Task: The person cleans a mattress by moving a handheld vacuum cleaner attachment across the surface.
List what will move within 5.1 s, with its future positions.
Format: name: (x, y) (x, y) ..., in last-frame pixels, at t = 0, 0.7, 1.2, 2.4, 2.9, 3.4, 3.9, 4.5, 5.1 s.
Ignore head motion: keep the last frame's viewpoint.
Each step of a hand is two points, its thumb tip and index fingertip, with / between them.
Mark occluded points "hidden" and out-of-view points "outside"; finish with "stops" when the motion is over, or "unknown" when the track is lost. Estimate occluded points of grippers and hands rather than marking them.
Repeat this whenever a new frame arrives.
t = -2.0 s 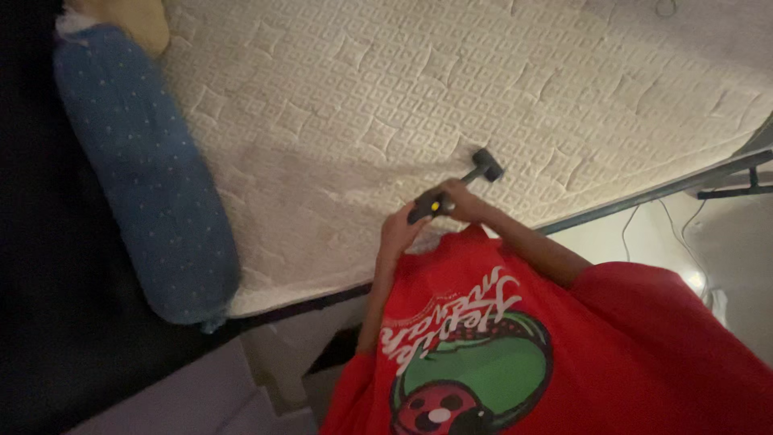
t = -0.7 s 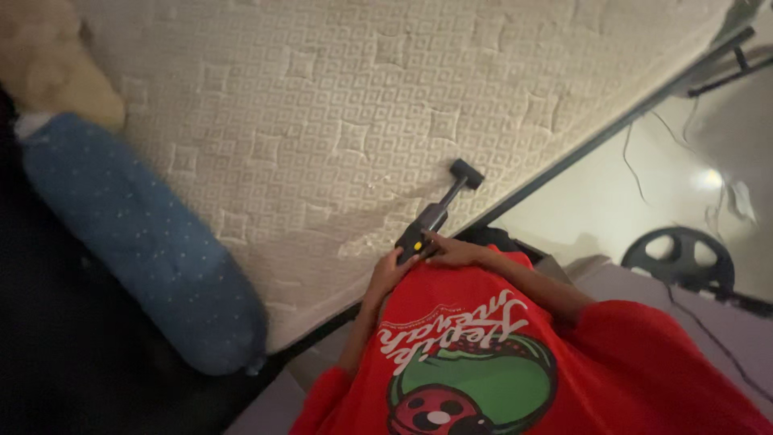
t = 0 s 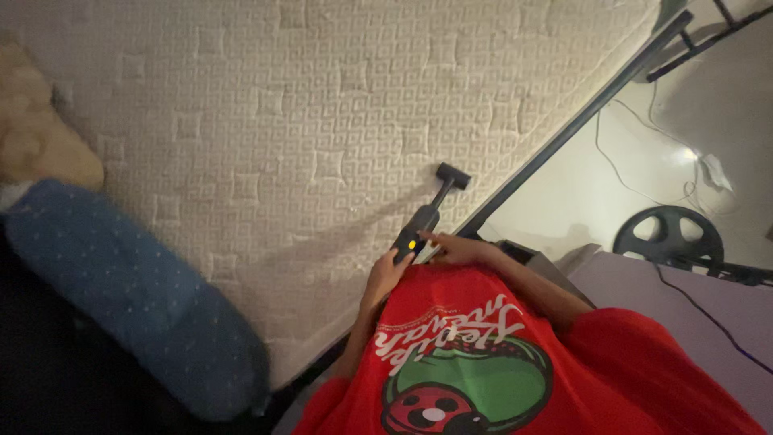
black handheld vacuum cleaner: (424, 220) (448, 200) (468, 149) (483, 88) (482, 109) (475, 114) (474, 122) (468, 131) (461, 130)
left hand: (412, 255)/(398, 250) (446, 231)/(433, 231) (480, 169)/(475, 180) (498, 104)/(489, 116) (504, 125)/(505, 132) (508, 124)/(505, 128) (498, 136)/(498, 137) (492, 144)/(495, 147) (486, 143)/(487, 144)
right hand: (433, 264)/(420, 231) (454, 253)/(452, 213) (480, 191)/(481, 159) (497, 140)/(490, 126) (499, 146)/(491, 140) (504, 155)/(495, 132) (509, 149)/(499, 128) (502, 153)/(498, 132) (493, 132)/(485, 121)

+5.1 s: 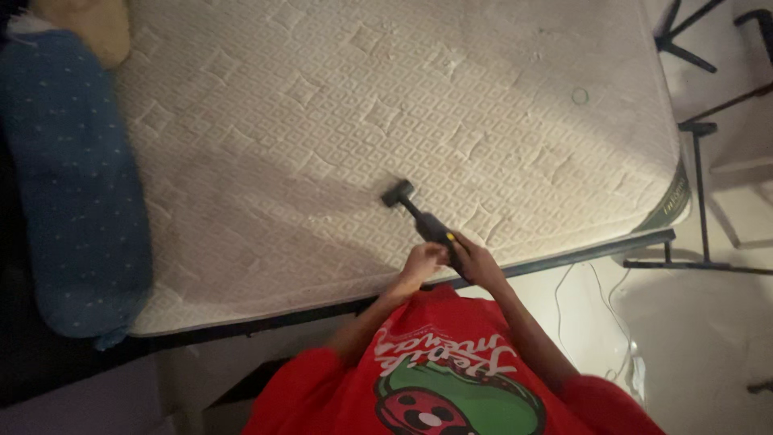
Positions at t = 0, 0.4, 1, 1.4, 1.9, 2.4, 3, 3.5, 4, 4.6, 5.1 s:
black handheld vacuum cleaner: (431, 228) (424, 217) (421, 212) (423, 236) (403, 221) (368, 205) (291, 227) (293, 235) (314, 242) (332, 248) (254, 273)
left hand: (446, 249)/(448, 250) (443, 240)/(440, 218) (443, 223)/(443, 213) (451, 247)/(446, 236) (434, 228)/(424, 214) (396, 210)/(386, 200) (317, 226)/(310, 216) (320, 235)/(313, 226) (341, 243)/(331, 219) (366, 256)/(353, 241) (283, 280)/(272, 263)
right hand: (455, 243)/(453, 231) (458, 230)/(453, 221) (449, 217)/(446, 216) (452, 253)/(447, 232) (433, 233)/(427, 213) (396, 216)/(389, 195) (311, 232)/(309, 216) (313, 234)/(310, 223) (339, 243)/(334, 229) (388, 264)/(392, 255) (304, 294)/(308, 294)

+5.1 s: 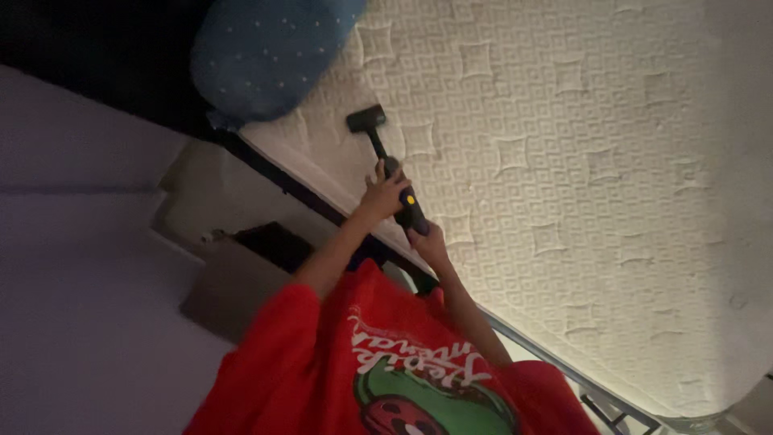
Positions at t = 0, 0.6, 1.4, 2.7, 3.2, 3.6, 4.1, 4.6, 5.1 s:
black handheld vacuum cleaner: (394, 175) (400, 238) (402, 193) (404, 228) (389, 269) (393, 221) (395, 229) (390, 268) (390, 270)
left hand: (405, 203)/(411, 182) (412, 267)/(417, 250) (411, 216)/(416, 205) (404, 259)/(411, 245) (390, 294)/(396, 279) (396, 252)/(404, 236) (400, 260)/(407, 244) (397, 295)/(399, 279) (397, 294)/(400, 279)
right hand: (409, 230)/(410, 232) (415, 303)/(417, 300) (397, 279)/(397, 272) (384, 298)/(381, 305) (366, 326)/(377, 313) (366, 290)/(371, 289) (367, 302)/(374, 300) (363, 331)/(365, 332) (363, 336)/(364, 330)

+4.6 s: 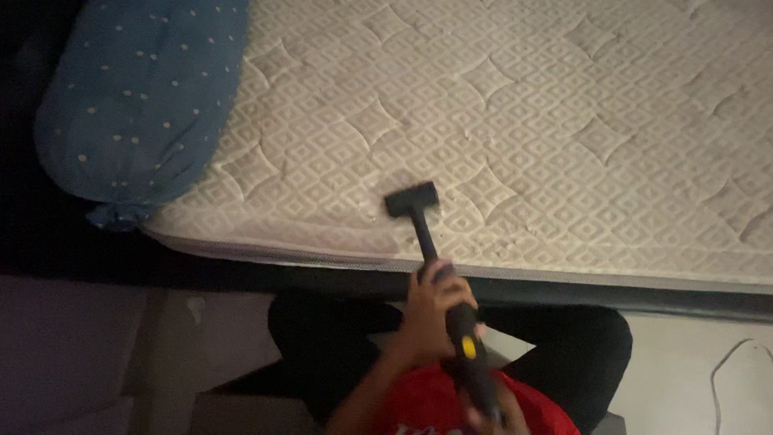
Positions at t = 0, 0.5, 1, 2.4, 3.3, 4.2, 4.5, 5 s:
black handheld vacuum cleaner: (452, 298) (452, 303) (459, 225) (478, 223) (467, 237) (470, 289) (451, 279) (442, 306)
left hand: (478, 333)/(470, 311) (477, 333)/(471, 311) (476, 251)/(476, 231) (492, 256)/(495, 236) (494, 273)/(483, 250) (498, 325)/(486, 301) (479, 309)/(469, 288) (467, 343)/(454, 319)
right hand: (460, 387)/(463, 384) (464, 399)/(461, 386) (479, 303)/(471, 320) (492, 307)/(486, 330) (480, 327)/(478, 340) (489, 392)/(485, 398) (464, 379)/(468, 368) (455, 419)/(457, 400)

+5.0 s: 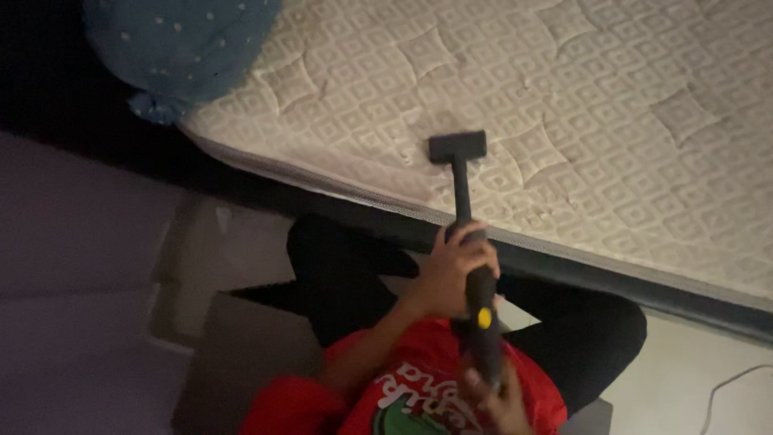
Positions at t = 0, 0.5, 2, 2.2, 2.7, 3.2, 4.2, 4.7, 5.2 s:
black handheld vacuum cleaner: (476, 262) (472, 207) (469, 212) (475, 255) (465, 213) (462, 223) (452, 258) (450, 232) (449, 239)
left hand: (499, 302)/(490, 277) (497, 240)/(488, 218) (498, 244)/(484, 222) (501, 290)/(490, 265) (497, 243)/(481, 220) (494, 251)/(478, 228) (485, 287)/(469, 264) (484, 254)/(465, 235) (485, 258)/(468, 238)
right hand: (467, 373)/(471, 356) (469, 295)/(469, 302) (482, 298)/(477, 318) (487, 357)/(482, 366) (488, 302)/(481, 322) (491, 313)/(482, 325) (483, 355)/(475, 362) (486, 317)/(480, 333) (479, 325)/(474, 331)

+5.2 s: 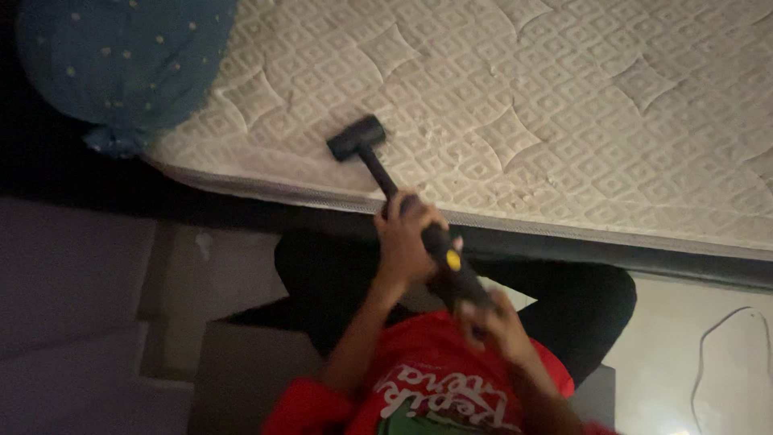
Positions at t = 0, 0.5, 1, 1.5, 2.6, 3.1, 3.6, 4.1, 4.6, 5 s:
black handheld vacuum cleaner: (425, 227) (428, 271) (432, 265) (443, 215) (507, 216) (516, 243) (538, 193) (535, 209) (541, 261) (551, 232)
left hand: (463, 240)/(444, 224) (459, 293)/(444, 271) (465, 289)/(450, 270) (474, 239)/(462, 217) (533, 248)/(524, 226) (541, 278)/(532, 254) (551, 223)/(550, 202) (559, 238)/(552, 214) (562, 297)/(559, 270) (571, 270)/(569, 246)
right hand: (466, 308)/(463, 315) (453, 369)/(463, 359) (455, 358)/(461, 361) (472, 298)/(471, 307) (528, 303)/(517, 320) (521, 326)/(508, 347) (546, 270)/(524, 291) (547, 283)/(531, 304) (518, 382)/(515, 359) (533, 336)/(515, 323)

